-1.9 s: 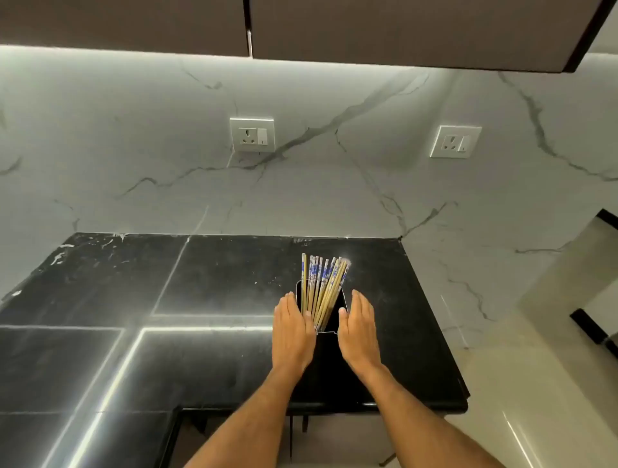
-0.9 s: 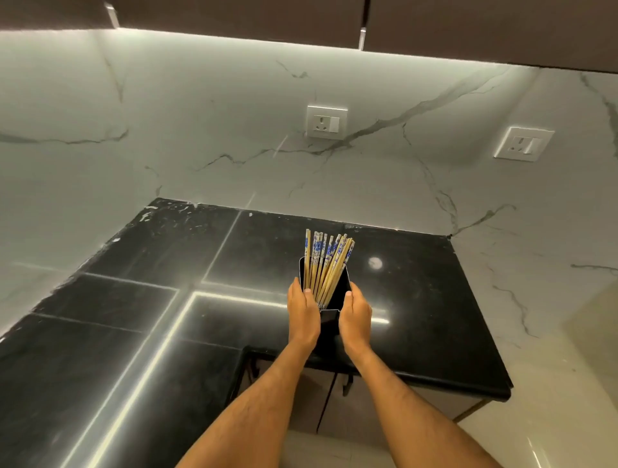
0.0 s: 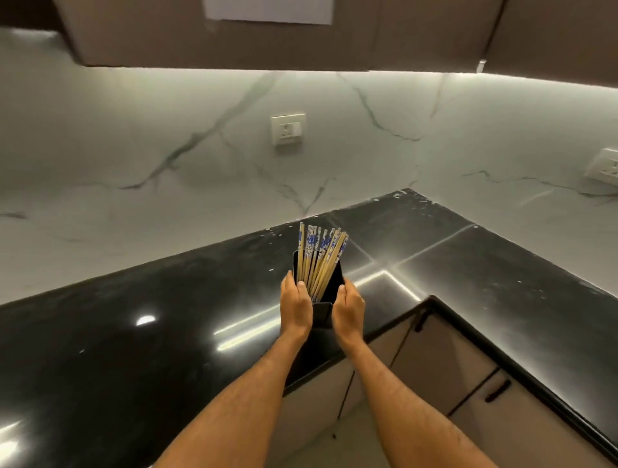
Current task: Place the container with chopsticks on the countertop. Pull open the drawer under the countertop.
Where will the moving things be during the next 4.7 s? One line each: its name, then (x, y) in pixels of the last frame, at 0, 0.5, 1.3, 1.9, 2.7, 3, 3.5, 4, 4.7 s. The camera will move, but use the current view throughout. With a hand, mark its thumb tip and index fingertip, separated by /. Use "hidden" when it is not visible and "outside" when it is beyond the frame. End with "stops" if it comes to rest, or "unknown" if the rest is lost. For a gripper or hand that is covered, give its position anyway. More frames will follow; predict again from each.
black chopstick container: (322, 297) (125, 350) outside outside outside stops
left hand: (297, 282)/(297, 271) (81, 341)/(90, 325) outside outside outside outside outside outside outside
right hand: (344, 285)/(328, 277) (147, 329)/(125, 326) outside outside outside outside outside outside outside

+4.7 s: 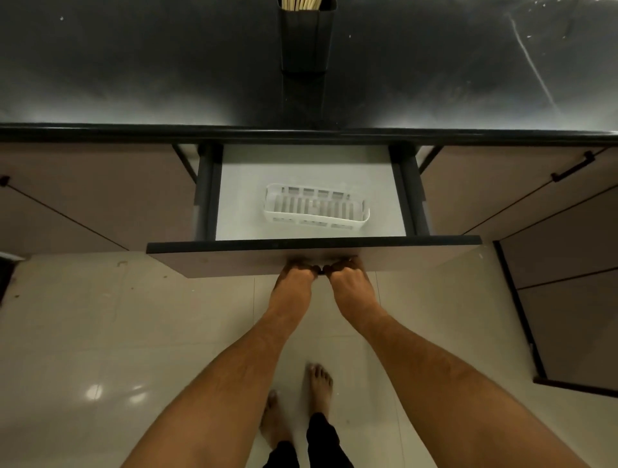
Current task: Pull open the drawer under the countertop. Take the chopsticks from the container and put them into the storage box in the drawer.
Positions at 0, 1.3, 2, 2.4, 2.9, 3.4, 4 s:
kitchen drawer with black handle: (311, 212) (321, 203) stops
left hand: (313, 275)/(316, 272) (311, 360)/(313, 345) (367, 183)/(345, 126) (337, 2)/outside outside outside outside
right hand: (328, 285)/(326, 273) (353, 357)/(350, 327) (387, 204)/(411, 149) (367, 39)/outside outside outside outside

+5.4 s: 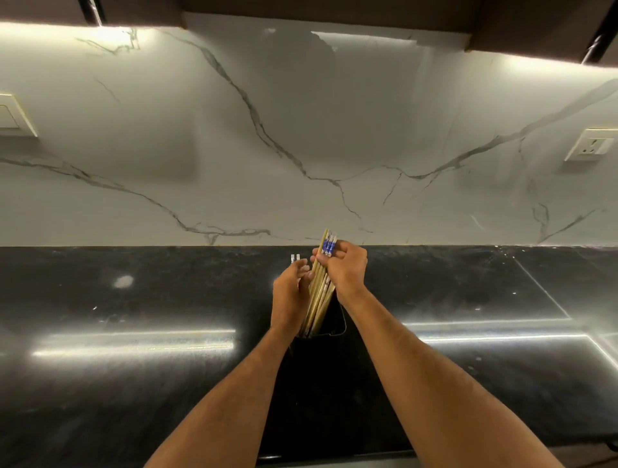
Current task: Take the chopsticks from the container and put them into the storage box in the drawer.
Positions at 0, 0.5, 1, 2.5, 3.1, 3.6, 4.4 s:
bunch of blue-patterned wooden chopsticks: (320, 280) (353, 276) (385, 313) (353, 260) (361, 274) (365, 320) (404, 384)
left hand: (309, 271)/(307, 262) (352, 271)/(356, 272) (376, 309)/(379, 307) (343, 240)/(347, 237) (357, 254)/(362, 253) (370, 308)/(370, 298) (403, 373)/(402, 365)
right hand: (320, 258)/(322, 248) (360, 233)/(363, 225) (444, 197)/(449, 204) (360, 312)/(353, 308) (351, 325)/(348, 325) (415, 285)/(427, 249) (436, 318)/(446, 283)

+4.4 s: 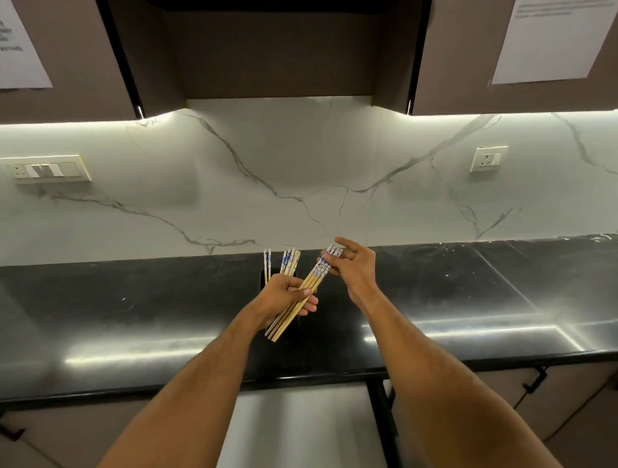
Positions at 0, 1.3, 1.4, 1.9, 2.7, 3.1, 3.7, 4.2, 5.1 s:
bunch of blue-patterned wooden chopsticks: (305, 291) (289, 466) outside outside outside stops
left hand: (309, 290)/(313, 290) (279, 466)/outside outside outside outside outside/(255, 464) outside outside (242, 445)/(236, 436)
right hand: (326, 257)/(336, 239) outside outside outside outside outside outside outside (344, 448)/(349, 447)

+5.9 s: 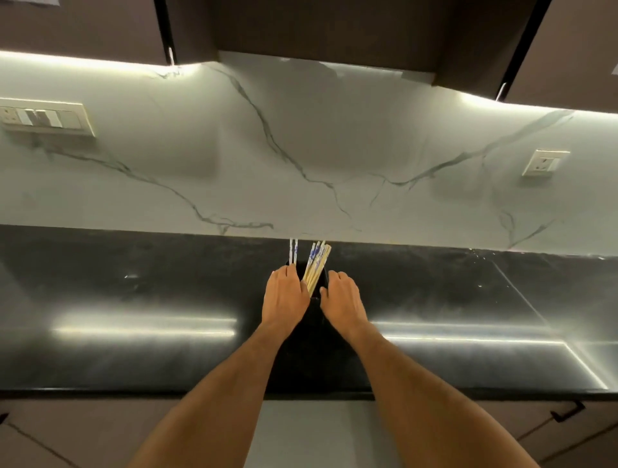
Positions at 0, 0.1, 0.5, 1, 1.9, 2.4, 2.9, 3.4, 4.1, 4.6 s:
bunch of blue-patterned wooden chopsticks: hidden hidden hidden hidden (303, 261) (301, 264) (302, 265) (300, 267) (318, 233) (327, 255)
left hand: (300, 278)/(299, 274) (300, 268)/(299, 265) (292, 255)/(294, 255) (293, 252)/(295, 254) (296, 253)/(299, 247) (293, 255)/(299, 249) (294, 256)/(299, 250) (290, 256)/(297, 250) (319, 240)/(324, 238) (330, 260)/(334, 257)
right hand: (323, 285)/(325, 282) (316, 272)/(317, 273) (312, 256)/(313, 253) (307, 254)/(313, 243) (304, 253)/(308, 246) (300, 256)/(305, 249) (299, 259)/(305, 252) (296, 259)/(301, 253) (322, 215)/(345, 187) (330, 227)/(346, 196)

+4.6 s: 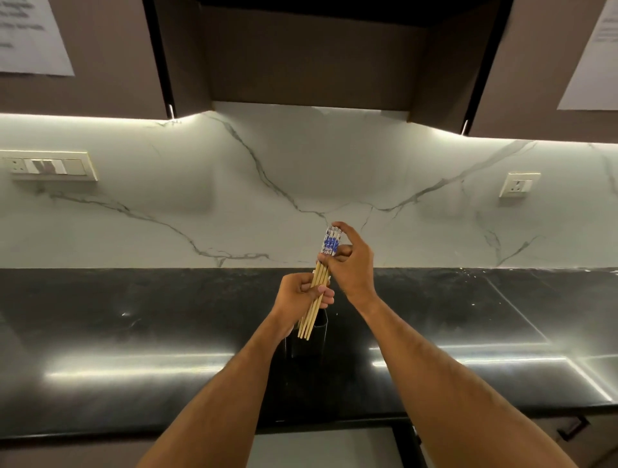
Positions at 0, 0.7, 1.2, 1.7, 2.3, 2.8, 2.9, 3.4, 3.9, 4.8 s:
bunch of blue-patterned wooden chopsticks: (319, 282) (317, 384) outside outside outside outside stops
left hand: (322, 286)/(327, 284) (314, 398)/(315, 392) outside outside outside outside outside outside outside outside
right hand: (320, 255)/(334, 226) (333, 358)/(364, 329) outside outside outside outside outside outside outside outside

